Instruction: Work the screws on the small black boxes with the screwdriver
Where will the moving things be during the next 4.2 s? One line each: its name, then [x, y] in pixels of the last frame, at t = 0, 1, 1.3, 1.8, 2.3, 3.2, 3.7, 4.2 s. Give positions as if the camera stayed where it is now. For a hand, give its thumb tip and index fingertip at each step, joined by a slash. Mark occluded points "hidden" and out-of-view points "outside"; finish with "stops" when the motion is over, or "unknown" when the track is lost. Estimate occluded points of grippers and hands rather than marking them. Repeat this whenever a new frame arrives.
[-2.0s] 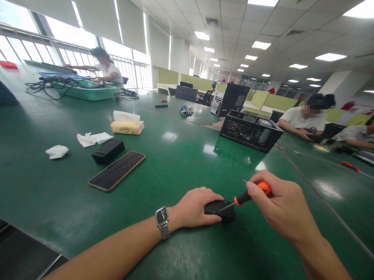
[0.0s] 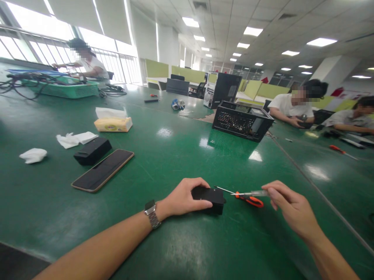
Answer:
slim clear tester screwdriver: [252, 194] [235, 207] [236, 210] [230, 206] hidden hidden [213, 194] [223, 203]
small black box: [209, 199] [209, 205] [207, 207] [207, 207] [209, 204] [209, 207] [206, 207] [199, 203]
flat black box lid: [209, 194] [210, 202] [210, 204] [211, 203] [209, 200] [207, 201] [189, 189] [44, 173]
left hand: [213, 206]/[209, 191] [214, 216]/[212, 197] [214, 217]/[212, 197] [216, 219]/[213, 199] [211, 211]/[213, 189] [207, 212]/[212, 190] [207, 211]/[206, 185] [207, 215]/[207, 177]
right hand: [269, 189]/[262, 191] [246, 205]/[243, 213] [242, 208]/[244, 213] [233, 207]/[235, 212] [218, 212]/[223, 209] [213, 213]/[223, 207] [211, 210]/[219, 204] [230, 201]/[229, 203]

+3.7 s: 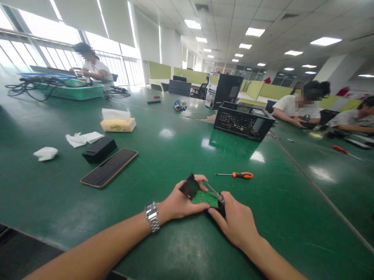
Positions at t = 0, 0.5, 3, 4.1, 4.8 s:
slim clear tester screwdriver: [214, 191] [220, 197] [231, 192] stops
small black box: [206, 201] [200, 197] [72, 174] stops
small black box: [100, 149] [100, 149] [106, 129] [216, 204] [216, 205]
flat black box lid: [190, 187] [65, 170] stops
left hand: [208, 207]/[207, 182] [207, 211]/[208, 175] [117, 135]/[108, 128] [215, 216]/[216, 194] [214, 215]/[216, 194]
right hand: [212, 207]/[219, 202] [230, 198]/[230, 201] [245, 178]/[245, 174] [235, 156]/[233, 159] [240, 160]/[236, 161]

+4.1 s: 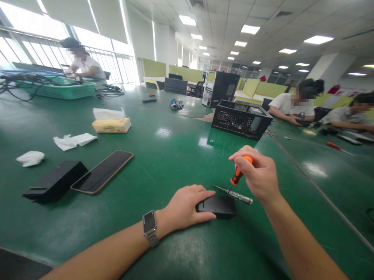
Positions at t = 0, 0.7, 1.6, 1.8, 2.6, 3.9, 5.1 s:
orange and black screwdriver: [238, 174] [237, 181] [235, 188] [233, 188] [237, 199] [239, 188] [239, 188]
slim clear tester screwdriver: [236, 194] [236, 194] [236, 194] [236, 194] [236, 194] [244, 197] [233, 208]
small black box: [217, 206] [217, 207] [217, 207] [217, 207] [216, 208] [211, 200] [211, 209]
left hand: [216, 219]/[217, 195] [216, 218]/[216, 195] [216, 220]/[217, 196] [216, 219]/[217, 196] [215, 219]/[217, 195] [217, 208]/[219, 193] [207, 219]/[214, 197]
right hand: [237, 157]/[234, 160] [242, 161]/[238, 162] [234, 173]/[229, 168] [234, 173]/[229, 169] [242, 194]/[238, 196] [254, 202]/[249, 197] [235, 210]/[233, 210]

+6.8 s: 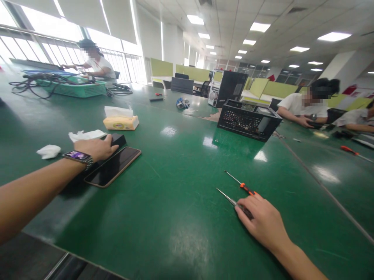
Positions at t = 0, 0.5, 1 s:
orange and black screwdriver: [244, 187] [244, 187] [253, 174]
slim clear tester screwdriver: [235, 204] [250, 204] [250, 204]
small black box: [76, 179] [76, 179] [132, 172]
flat black box lid: [70, 172] [70, 172] [130, 166]
left hand: [121, 144]/[108, 141] [112, 146]/[103, 135] [130, 176]/[135, 160]
right hand: [237, 209]/[237, 208] [246, 205]/[247, 199] [259, 176]/[257, 176]

